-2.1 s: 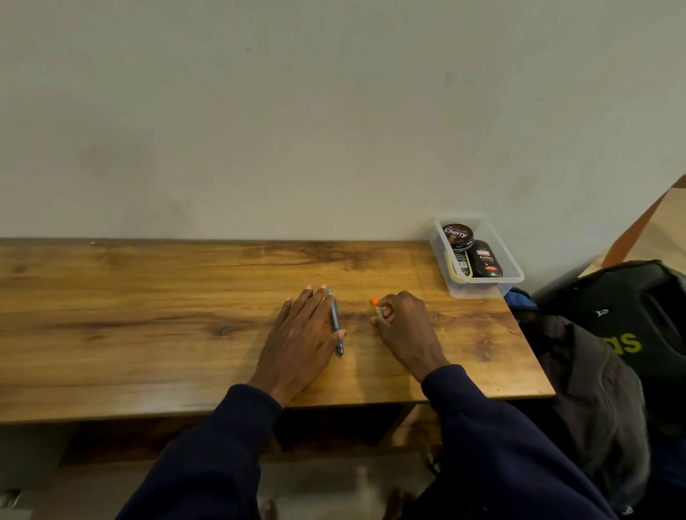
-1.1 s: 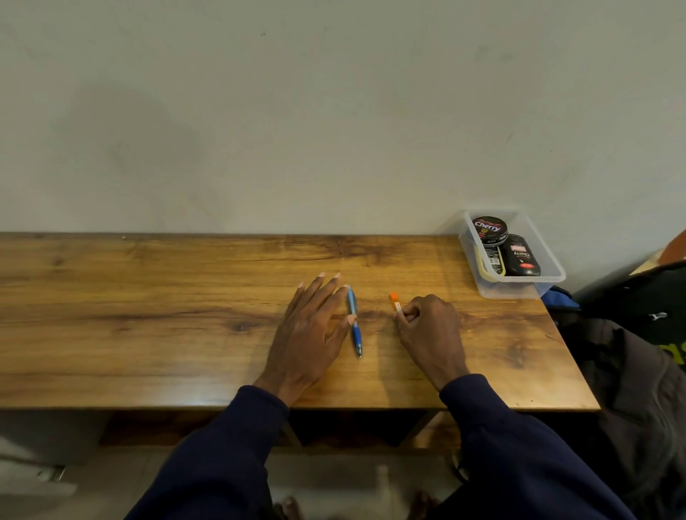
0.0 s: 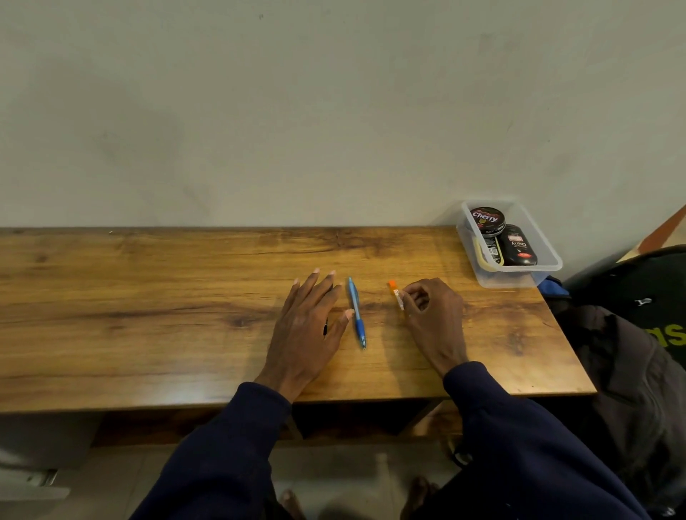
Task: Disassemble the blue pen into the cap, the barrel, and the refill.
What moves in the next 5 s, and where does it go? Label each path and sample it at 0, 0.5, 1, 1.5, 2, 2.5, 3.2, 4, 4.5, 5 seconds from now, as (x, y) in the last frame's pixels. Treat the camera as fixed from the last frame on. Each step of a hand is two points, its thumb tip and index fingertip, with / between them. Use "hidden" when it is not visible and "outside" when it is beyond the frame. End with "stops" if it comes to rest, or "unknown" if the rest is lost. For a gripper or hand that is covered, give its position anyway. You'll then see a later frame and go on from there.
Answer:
blue pen barrel: (357, 314) (357, 314) (361, 306) (361, 302) (350, 309) (342, 320) (348, 318) (351, 328) stops
small translucent blue pen cap: (349, 279) (349, 279) (352, 281) (358, 257) (364, 271) (377, 256) (390, 298) (385, 310) (389, 306) (390, 306)
translucent orange refill tube: (400, 300) hidden hidden hidden hidden (414, 307) stops
left hand: (347, 307)/(340, 279) (342, 305)/(336, 277) (339, 301)/(337, 281) (356, 292)/(356, 284) (351, 298)/(353, 289) (343, 309)/(347, 301) (347, 306)/(348, 299) (354, 315)/(353, 308) stops
right hand: (402, 295)/(404, 293) (375, 296)/(375, 294) (359, 305)/(367, 316) (362, 297)/(359, 296) (365, 268)/(365, 269) (381, 251)/(377, 255) (390, 306)/(390, 305) (384, 310)/(387, 307) (390, 304)/(394, 302) (362, 281)/(363, 282)

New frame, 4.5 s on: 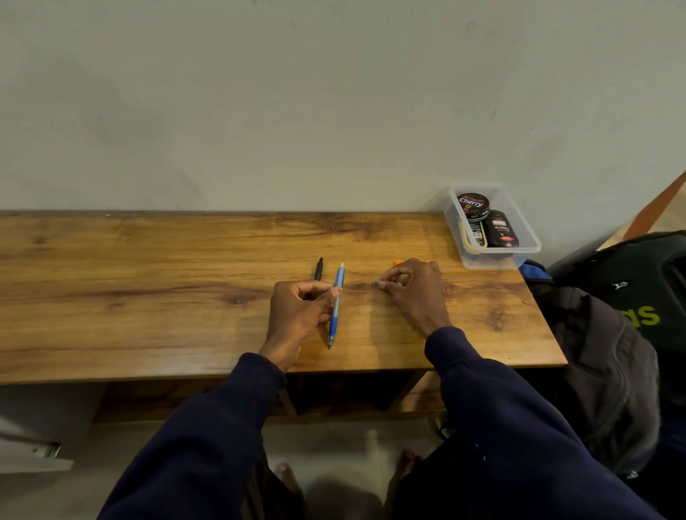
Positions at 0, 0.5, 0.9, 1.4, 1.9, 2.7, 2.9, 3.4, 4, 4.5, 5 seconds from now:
blue pen barrel: (336, 306) (339, 306) (346, 305) (352, 302) (344, 303) (352, 302) (352, 303) (350, 303) (349, 303) (350, 294) (347, 291)
small white eraser plug: (342, 265) (350, 265) (361, 265) (382, 247) (381, 288) (375, 284) (376, 284) (378, 282) stops
left hand: (337, 291)/(336, 284) (340, 290)/(341, 283) (349, 289)/(348, 283) (357, 287)/(356, 284) (345, 289)/(345, 283) (351, 289)/(349, 282) (351, 288)/(350, 281) (350, 288)/(347, 281) (347, 286)/(345, 281) (350, 284)/(343, 284) (346, 284)/(338, 279)
right hand: (379, 284)/(383, 282) (352, 260)/(353, 262) (361, 261)/(364, 266) (383, 247)/(382, 253) (383, 287)/(382, 284) (375, 283)/(378, 275) (377, 282)/(378, 264) (379, 279)/(381, 271) (383, 273)/(380, 266) (402, 276)/(397, 270) (405, 280)/(407, 273)

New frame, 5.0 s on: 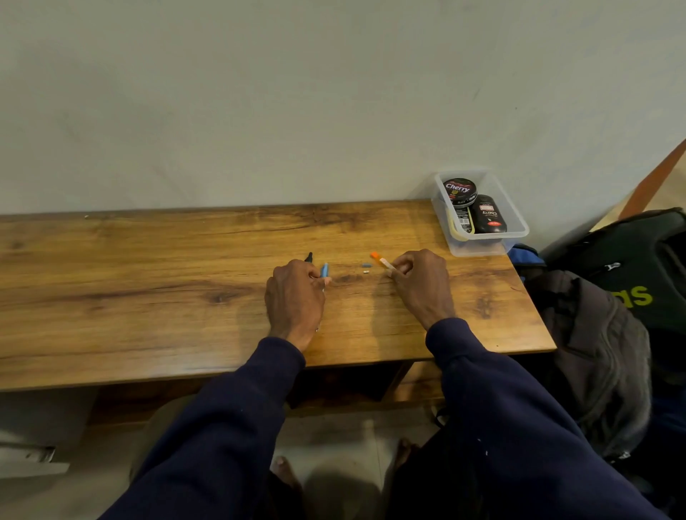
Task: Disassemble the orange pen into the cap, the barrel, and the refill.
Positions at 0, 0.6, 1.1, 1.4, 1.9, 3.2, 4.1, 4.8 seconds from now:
blue pen barrel: (323, 285) (305, 281) stops
translucent orange refill tube: (389, 266) (373, 263) (354, 270) (358, 279) (355, 283) (317, 307) (327, 307) (327, 305)
small orange cap: (375, 256) (357, 250) (337, 263) (345, 272) (329, 269) (300, 269) stops
left hand: (330, 277)/(322, 272) (325, 270)/(323, 266) (337, 264)/(337, 261) (341, 269)/(342, 265) (325, 272)/(330, 270) (312, 269)/(318, 268) (306, 267)/(311, 268) (305, 267)/(309, 267)
right hand: (391, 270)/(393, 263) (374, 269)/(377, 265) (363, 275)/(365, 267) (362, 279)/(358, 276) (360, 289)/(357, 279) (325, 300)/(317, 299) (335, 307)/(331, 302) (334, 304)/(330, 295)

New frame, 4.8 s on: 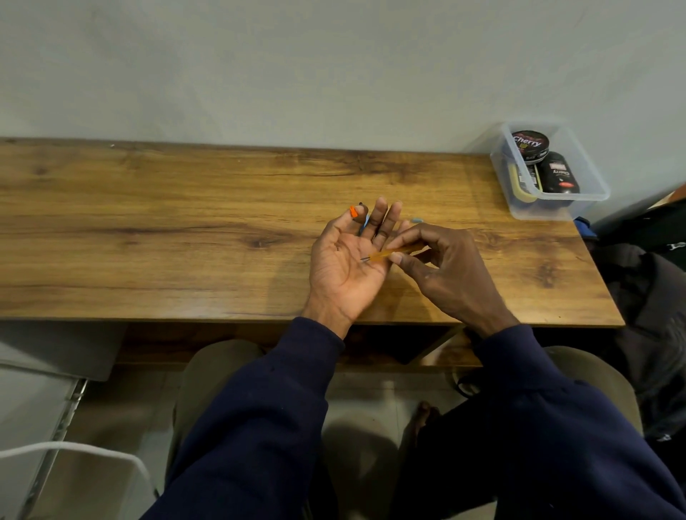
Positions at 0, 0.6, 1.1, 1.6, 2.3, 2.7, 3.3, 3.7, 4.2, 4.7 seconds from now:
translucent orange refill tube: (388, 256) (390, 253) (389, 257) (393, 257) (395, 251) (387, 251) (384, 250) (393, 247) (402, 241) (403, 250)
right hand: (392, 257)/(388, 247) (394, 257)/(391, 245) (391, 266)/(390, 251) (393, 269)/(379, 246) (400, 262)/(389, 246) (397, 258)/(385, 245) (395, 254)/(383, 242) (401, 256)/(389, 240) (404, 248)/(397, 233) (404, 255)/(397, 241)

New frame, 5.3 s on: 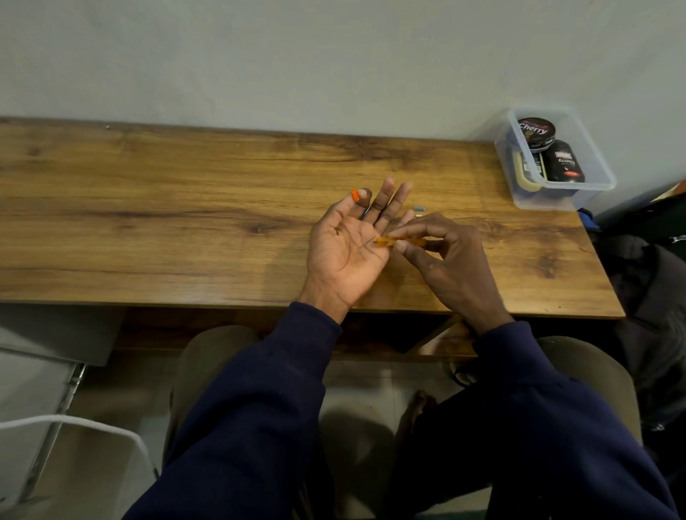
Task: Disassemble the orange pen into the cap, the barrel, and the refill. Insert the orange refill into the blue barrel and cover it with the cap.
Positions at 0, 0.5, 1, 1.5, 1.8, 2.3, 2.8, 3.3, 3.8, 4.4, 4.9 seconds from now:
translucent orange refill tube: (397, 243) (402, 212) (403, 198) (406, 195) (408, 194) (412, 196) (412, 197) (407, 208) (459, 212) stops
small orange cap: (355, 195) (373, 188) (379, 192) (380, 191) (383, 191) (389, 196) (392, 198) (388, 201) (444, 206) (446, 202) (449, 200)
thin dark refill lead: (367, 248) (368, 251) hidden hidden hidden hidden hidden hidden (360, 244) (344, 243) (351, 241)
left hand: (362, 200)/(370, 201) (373, 196)/(381, 189) (379, 201)/(386, 195) (380, 201)/(385, 196) (384, 201)/(390, 197) (387, 204)/(394, 199) (389, 207)/(393, 204) (380, 195)/(399, 198) (322, 190)/(387, 186) (306, 193)/(366, 185) (308, 187)/(377, 183)
right hand: (398, 244)/(394, 233) (408, 218)/(406, 205) (413, 203)/(408, 189) (417, 199)/(414, 186) (417, 197)/(413, 184) (422, 195)/(416, 185) (422, 195)/(415, 186) (412, 208)/(410, 196) (457, 210)/(459, 209) (462, 207)/(463, 207) (450, 192)/(453, 187)

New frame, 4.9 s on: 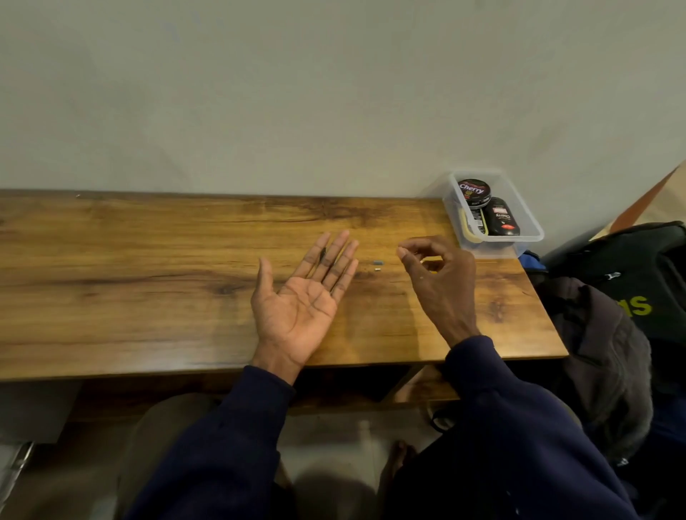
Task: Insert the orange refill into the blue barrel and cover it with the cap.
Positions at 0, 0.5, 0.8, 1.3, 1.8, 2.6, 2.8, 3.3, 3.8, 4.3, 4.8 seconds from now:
blue pen barrel: hidden (324, 277) (324, 277) (324, 277) (324, 277) (324, 277) (345, 283) (352, 288) (367, 288) (365, 290) (367, 285)
thin dark refill lead: (313, 299) (322, 301) (324, 300) (325, 301) (327, 300) hidden hidden hidden hidden (386, 257) (381, 258)
left hand: (270, 252)/(335, 244) (267, 251)/(338, 251) (273, 252)/(346, 255) (276, 253)/(353, 263) (273, 248)/(353, 257) (320, 279)/(320, 270) (336, 284)/(328, 283) (337, 282)/(325, 284) (347, 290)/(343, 287) (353, 299)/(347, 285) (352, 298)/(344, 284)
right hand: (399, 251)/(402, 246) (332, 302)/(323, 297) (334, 299)/(328, 298) (337, 296)/(331, 296) (340, 300)/(333, 292) (394, 268)/(386, 263) (391, 272)/(383, 258) (393, 272)/(388, 263) (395, 265)/(398, 255) (396, 255)/(398, 246) (393, 255)/(395, 245)

